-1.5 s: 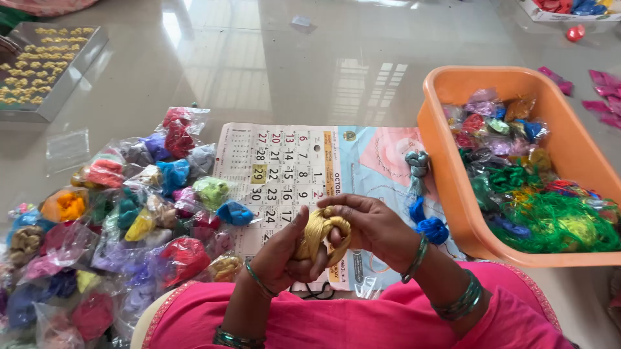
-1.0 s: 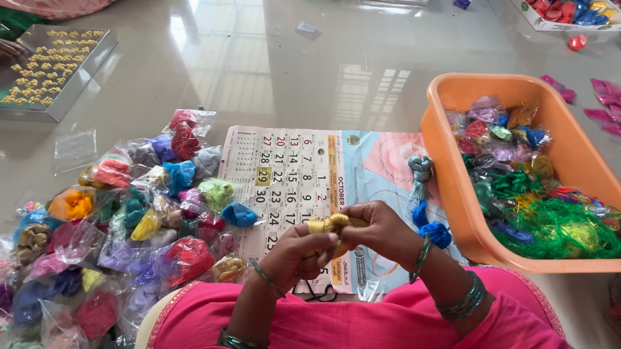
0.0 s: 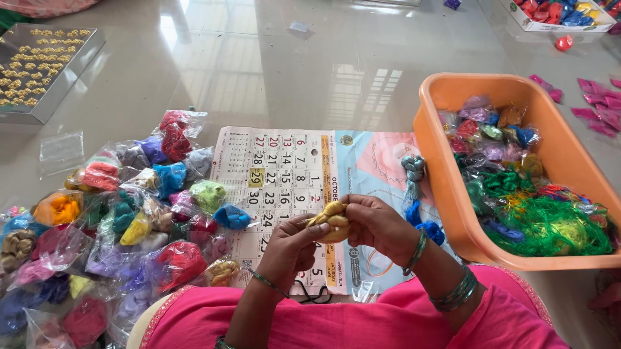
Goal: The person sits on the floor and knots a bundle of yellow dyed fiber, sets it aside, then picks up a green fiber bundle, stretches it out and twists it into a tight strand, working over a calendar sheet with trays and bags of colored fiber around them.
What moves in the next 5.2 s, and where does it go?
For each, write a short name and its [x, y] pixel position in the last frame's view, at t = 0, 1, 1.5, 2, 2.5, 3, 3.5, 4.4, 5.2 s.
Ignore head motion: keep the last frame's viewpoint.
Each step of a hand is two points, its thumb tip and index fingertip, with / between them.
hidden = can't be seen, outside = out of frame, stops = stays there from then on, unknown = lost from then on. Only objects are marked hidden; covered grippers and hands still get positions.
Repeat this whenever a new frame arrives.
yellow fiber bundle: [332, 222] [338, 201] [302, 220] [319, 244] [326, 232] [328, 225] [329, 217] [315, 211] [315, 217]
left hand: [322, 226]/[328, 224] [313, 219]/[312, 215] [274, 209]/[288, 216] [308, 214]/[327, 259] [320, 240]/[323, 246] [327, 230]/[324, 218] [318, 225]/[325, 227] [315, 220]/[319, 221] [323, 224]/[319, 223]
right hand: [346, 206]/[332, 212] [374, 182]/[367, 172] [346, 232]/[339, 230] [334, 228]/[326, 232] [329, 250]/[324, 240] [336, 229]/[327, 236] [338, 223]/[326, 222] [331, 222]/[337, 225] [325, 221]/[324, 218]

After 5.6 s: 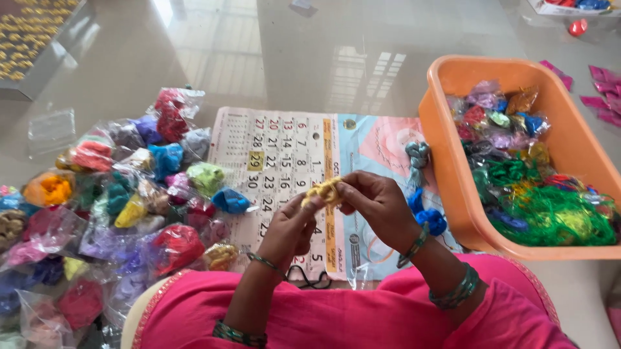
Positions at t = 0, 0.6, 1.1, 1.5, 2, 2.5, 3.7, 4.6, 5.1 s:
yellow fiber bundle: [324, 192] [315, 215] [372, 179] [367, 213] [339, 214] [332, 209] [325, 229] [336, 224] [334, 205]
small clear plastic bag: hidden hidden hidden hidden [306, 195] [304, 198] [303, 210] [308, 209] [307, 208]
left hand: [313, 200]/[320, 199] [326, 216]/[335, 219] [358, 280]/[362, 256] [302, 201]/[305, 203] [294, 197]/[275, 187] [304, 198]/[288, 192] [297, 209]/[300, 197] [297, 210]/[305, 202] [299, 212]/[306, 201]
right hand: [341, 188]/[332, 193] [320, 238]/[309, 198] [377, 171]/[372, 167] [357, 197]/[348, 196] [326, 199]/[322, 205] [311, 210]/[319, 205] [307, 223]/[298, 218] [320, 214]/[314, 213] [316, 211]/[317, 207]

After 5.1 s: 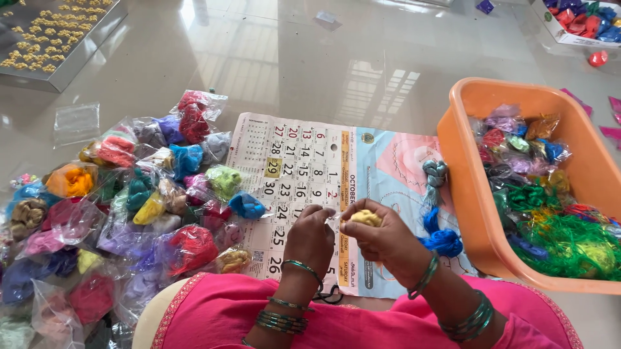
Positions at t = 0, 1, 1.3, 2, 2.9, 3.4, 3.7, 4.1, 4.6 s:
yellow fiber bundle: [364, 222] [354, 223] [350, 230] [343, 232] [349, 235] [344, 227] [349, 229] [345, 229] [343, 227]
left hand: [325, 225]/[332, 214] [345, 238]/[339, 229] [350, 245]/[341, 229] [336, 237]/[334, 230] [341, 238]/[337, 232] [333, 236]/[336, 227] [341, 245]/[339, 235] [340, 240]/[342, 231] [342, 239]/[336, 229]
right hand: [346, 226]/[346, 222] [339, 229]/[344, 224] [341, 238]/[338, 231] [343, 230]/[333, 226] [340, 227]/[337, 227] [333, 230]/[340, 221] [336, 236]/[341, 229] [338, 231]/[343, 227] [335, 231]/[340, 225]

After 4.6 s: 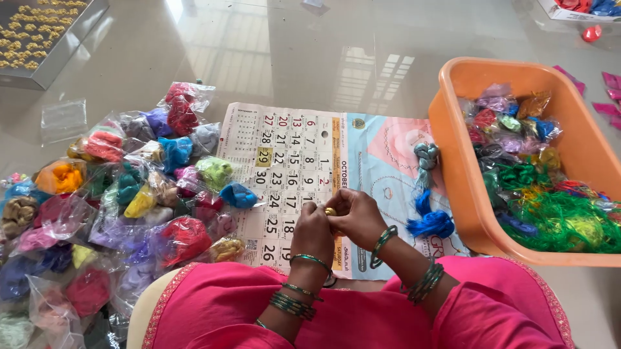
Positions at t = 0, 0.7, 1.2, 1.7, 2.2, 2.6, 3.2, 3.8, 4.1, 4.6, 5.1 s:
yellow fiber bundle: [332, 212] [343, 198] [353, 186] [341, 193] [330, 197] [329, 204] [337, 194] [328, 211] [328, 210] [317, 214] [332, 197]
small clear plastic bag: hidden [330, 191] [333, 181] [325, 192] [322, 196] [323, 204] [326, 196] [324, 211] [327, 210] [317, 214] [331, 198]
left hand: [331, 225]/[325, 215] [333, 218]/[330, 196] [342, 210]/[343, 189] [322, 198]/[330, 195] [325, 204]/[332, 201] [331, 211]/[336, 202] [320, 200]/[330, 200] [331, 210]/[335, 209] [338, 214]/[342, 205] [333, 214]/[338, 207] [325, 208]/[321, 194]
right hand: [324, 217]/[329, 211] [331, 204]/[334, 195] [345, 189]/[347, 183] [338, 202]/[334, 193] [342, 194]/[335, 187] [333, 209]/[328, 202] [334, 199]/[332, 195] [337, 218]/[324, 207] [340, 202]/[335, 197] [316, 242]/[316, 220] [336, 207]/[332, 201]

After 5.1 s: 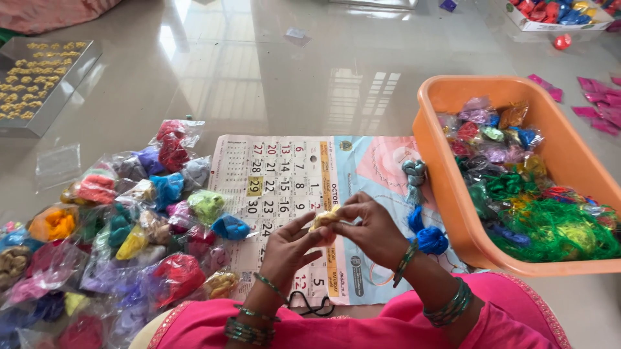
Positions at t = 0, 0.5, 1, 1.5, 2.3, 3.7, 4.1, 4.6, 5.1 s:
yellow fiber bundle: [326, 218] [317, 223] [322, 217] [307, 223] [306, 237] [242, 256] stops
small clear plastic bag: [325, 219] [319, 222] [324, 217] [310, 225] [307, 237] [242, 256] stops
dark green fiber bundle: [479, 199] [479, 199] [479, 199] [479, 199] [479, 199] [479, 199] [479, 199] [479, 199] [422, 213]
left hand: [319, 230]/[315, 215] [316, 228]/[321, 220] [318, 225]/[322, 213] [314, 225]/[317, 218] [317, 240]/[304, 245] [322, 313]/[305, 298] [349, 314]/[334, 305] [358, 250]/[357, 251] [296, 217]/[298, 219]
right hand: [330, 229]/[326, 222] [324, 242]/[320, 232] [345, 216]/[342, 200] [326, 238]/[313, 216] [335, 239]/[328, 222] [351, 229]/[345, 219] [352, 235]/[347, 222] [502, 157]/[499, 157] [490, 186]/[490, 185]

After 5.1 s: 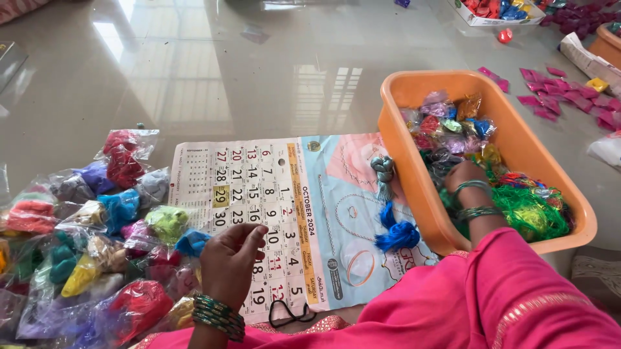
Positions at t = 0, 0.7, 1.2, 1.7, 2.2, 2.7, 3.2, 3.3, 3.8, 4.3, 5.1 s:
dark green fiber bundle: [392, 211] [317, 237] [286, 219] [289, 221] [292, 214] [304, 213] [305, 218] [303, 220] [348, 181] [349, 195] [335, 210]
clear plastic bag: hidden [328, 245] [299, 219] [302, 221] [304, 212] [317, 211] [325, 221] [323, 220] [244, 230] hidden hidden
left hand: [262, 229]/[264, 230] [295, 227]/[303, 229] [263, 213]/[263, 219] [263, 217]/[265, 220] [260, 213]/[265, 216] [277, 225]/[284, 223] [281, 224]/[287, 222] [282, 223]/[289, 221] [240, 220]/[247, 220] [266, 288]/[261, 279] [288, 229]/[287, 223]
right hand: [451, 177]/[451, 176] [342, 198]/[334, 188] [330, 217]/[324, 226] [323, 225]/[337, 220] [325, 218]/[320, 221] [337, 210]/[332, 213] [337, 217]/[331, 222] [330, 219]/[321, 224] [376, 185]/[370, 182] [370, 177]/[358, 182] [352, 191]/[341, 198]

